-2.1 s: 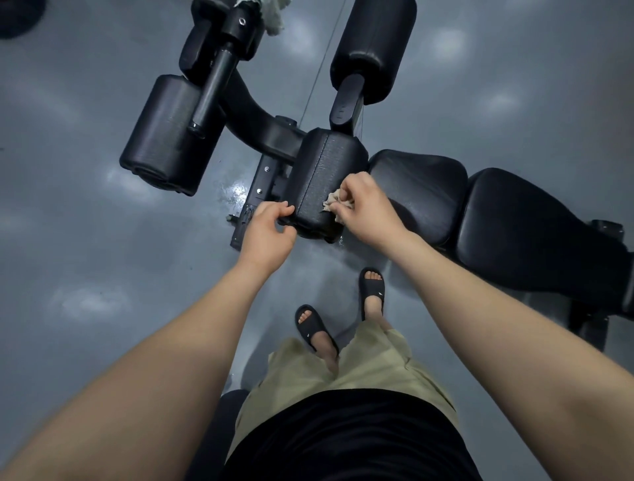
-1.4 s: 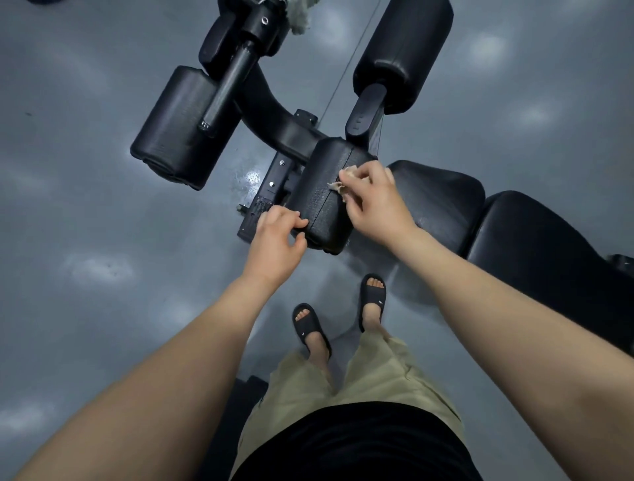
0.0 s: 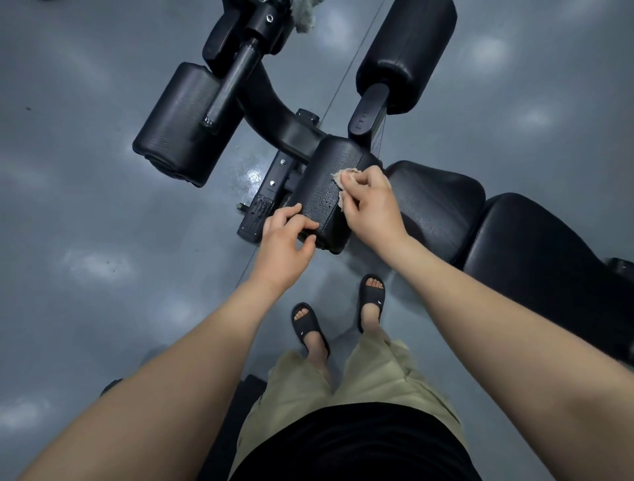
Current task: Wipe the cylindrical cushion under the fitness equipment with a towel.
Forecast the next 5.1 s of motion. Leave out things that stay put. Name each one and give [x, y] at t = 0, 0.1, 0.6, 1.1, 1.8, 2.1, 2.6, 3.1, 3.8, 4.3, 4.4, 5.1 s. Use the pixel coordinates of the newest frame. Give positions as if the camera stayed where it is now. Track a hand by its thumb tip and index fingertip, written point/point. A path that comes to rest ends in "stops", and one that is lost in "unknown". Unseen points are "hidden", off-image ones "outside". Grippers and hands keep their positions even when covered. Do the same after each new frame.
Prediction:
small beige towel: [345, 183] [341, 190] [322, 216] [316, 235] [353, 180] [359, 155] [344, 190] [344, 183] [347, 161] [331, 188] [328, 197] [318, 234]
left hand: [309, 239]/[314, 228] [303, 235]/[310, 219] [278, 233]/[290, 210] [279, 238]/[290, 212] [309, 235]/[298, 216] [311, 238]/[300, 218] [318, 240]/[306, 220] [320, 245]/[311, 224] [307, 245]/[310, 221] [293, 233]/[300, 213] [289, 233]/[297, 211] [286, 235]/[297, 215]
right hand: [345, 190]/[340, 178] [341, 197]/[335, 185] [330, 233]/[320, 217] [321, 249]/[314, 246] [355, 182]/[350, 175] [363, 153]/[358, 152] [352, 189]/[346, 182] [357, 188]/[344, 172] [356, 160]/[348, 142] [341, 198]/[331, 185] [339, 206]/[328, 192] [330, 249]/[321, 235]

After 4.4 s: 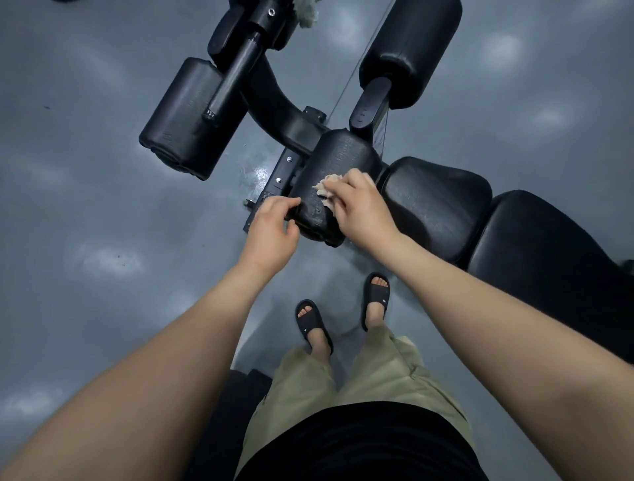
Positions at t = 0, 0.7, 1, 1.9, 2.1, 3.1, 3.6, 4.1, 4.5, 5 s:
small beige towel: [328, 189] [317, 226] [327, 254] [333, 218] [350, 184] [357, 147] [333, 173] [313, 208] [309, 232] [351, 206]
left hand: [288, 225]/[297, 203] [285, 227]/[297, 208] [289, 225]/[300, 207] [293, 235]/[306, 215] [295, 227]/[301, 205] [309, 230]/[305, 207] [309, 230]/[304, 207] [288, 232]/[304, 203] [283, 232]/[303, 203] [290, 233]/[304, 205]
right hand: [338, 199]/[328, 185] [329, 241]/[320, 228] [339, 265]/[333, 254] [341, 228]/[338, 208] [359, 182]/[353, 170] [363, 142]/[357, 138] [345, 181]/[333, 172] [325, 217]/[314, 208] [319, 243]/[310, 236] [367, 181]/[361, 180]

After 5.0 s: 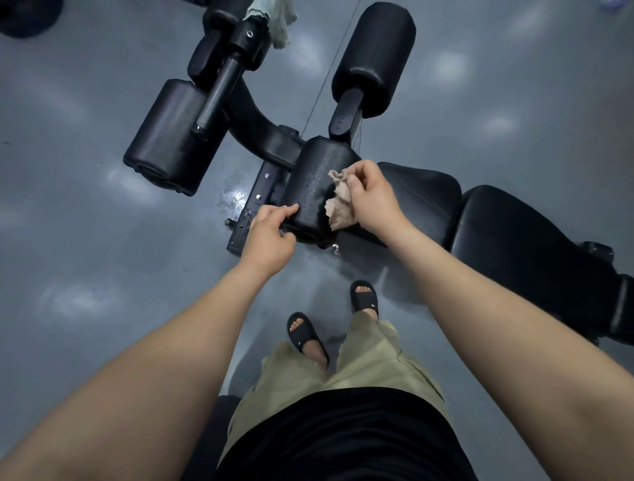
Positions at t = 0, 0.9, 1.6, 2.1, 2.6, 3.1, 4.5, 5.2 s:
small beige towel: [340, 202] [341, 166] [324, 150] [312, 165] [300, 202] [327, 152] [325, 146] [331, 151]
left hand: [284, 235]/[294, 208] [283, 230]/[298, 207] [313, 226]/[275, 202] [313, 228]/[276, 208] [288, 254]/[276, 210] [290, 249]/[283, 211] [322, 234]/[275, 209] [327, 234]/[280, 212]
right hand: [353, 177]/[347, 177] [352, 171]/[348, 157] [329, 139]/[323, 131] [317, 166]/[321, 167] [307, 215]/[296, 203] [331, 157]/[324, 148] [330, 152]/[327, 149] [337, 156]/[323, 135]

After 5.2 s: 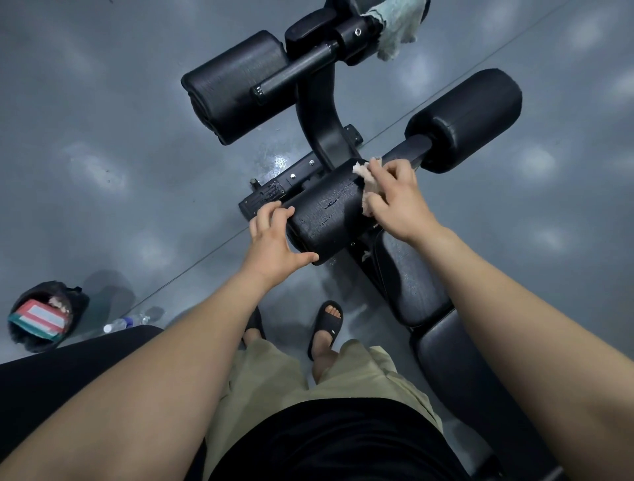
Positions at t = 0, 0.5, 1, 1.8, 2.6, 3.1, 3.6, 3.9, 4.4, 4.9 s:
small beige towel: [368, 184] [356, 167] [331, 186] [297, 212] [348, 194] [323, 224] [295, 251] [337, 224] [327, 228] [307, 231]
left hand: [318, 256]/[289, 211] [313, 248]/[290, 210] [313, 249]/[282, 206] [259, 247]/[281, 205] [280, 227]/[282, 208] [264, 234]/[280, 209] [270, 231]/[282, 210] [264, 235]/[283, 213] [259, 237]/[288, 219] [261, 240]/[287, 208]
right hand: [370, 192]/[369, 166] [360, 181]/[360, 160] [349, 206]/[334, 182] [320, 240]/[298, 213] [353, 215]/[350, 189] [324, 238]/[323, 215] [301, 263]/[299, 246] [341, 230]/[349, 213] [324, 239]/[334, 222] [308, 247]/[304, 229]

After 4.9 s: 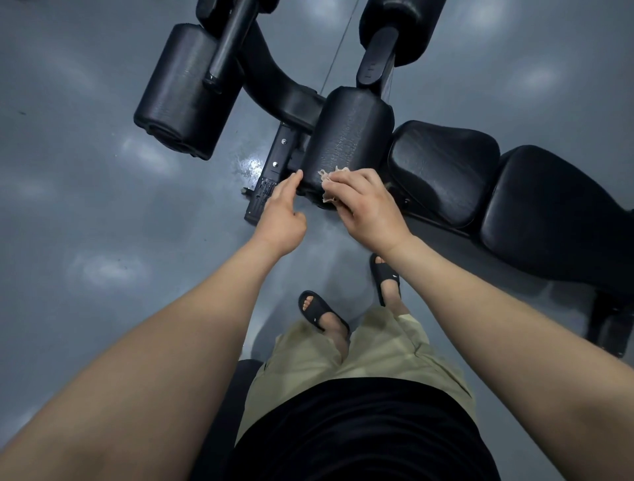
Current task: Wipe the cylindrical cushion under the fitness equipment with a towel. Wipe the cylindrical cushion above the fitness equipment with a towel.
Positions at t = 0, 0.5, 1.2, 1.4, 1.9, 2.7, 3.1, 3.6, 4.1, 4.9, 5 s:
small beige towel: [332, 182] [355, 186] [359, 167] [378, 127] [341, 167] [344, 181] [371, 99] [369, 111] [329, 200] [356, 141] [354, 123]
left hand: [294, 218]/[299, 177] [301, 212]/[299, 176] [299, 216]/[298, 179] [300, 215]/[298, 178] [296, 219]/[297, 180] [305, 224]/[307, 180] [320, 233]/[327, 184] [301, 229]/[306, 181] [291, 230]/[298, 185] [303, 176]/[309, 163] [313, 148]/[314, 145]
right hand: [341, 197]/[329, 181] [369, 199]/[355, 181] [369, 174]/[359, 149] [386, 124]/[377, 102] [365, 180]/[343, 154] [368, 183]/[348, 170] [391, 108]/[376, 95] [391, 125]/[373, 114] [355, 209]/[333, 210] [367, 134]/[359, 129] [370, 117]/[361, 112]

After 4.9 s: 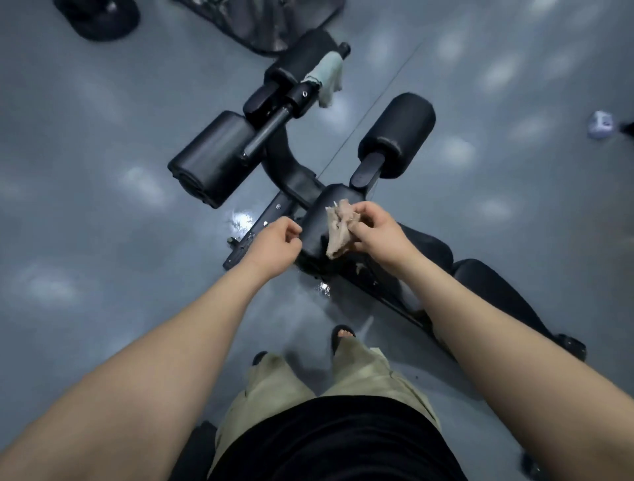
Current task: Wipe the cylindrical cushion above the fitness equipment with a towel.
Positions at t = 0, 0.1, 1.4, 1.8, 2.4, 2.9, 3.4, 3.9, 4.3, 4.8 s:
small beige towel: [341, 227] [342, 214] [466, 112] [463, 116] [455, 118] [433, 93] [418, 101] [399, 129] [415, 109] [403, 132]
left hand: [295, 242]/[302, 234] [309, 224]/[311, 222] [464, 75]/[471, 60] [446, 101]/[444, 101] [400, 136]/[381, 127] [404, 142]/[371, 132] [404, 145]/[369, 130] [405, 147]/[368, 129] [410, 147]/[372, 129] [412, 146]/[373, 128]
right hand: [350, 224]/[345, 219] [354, 213]/[348, 209] [480, 99]/[469, 112] [475, 98]/[474, 112] [457, 103]/[454, 108] [441, 99]/[432, 98] [421, 105]/[417, 112] [408, 131]/[402, 135] [427, 112]/[418, 113] [408, 137]/[401, 129]

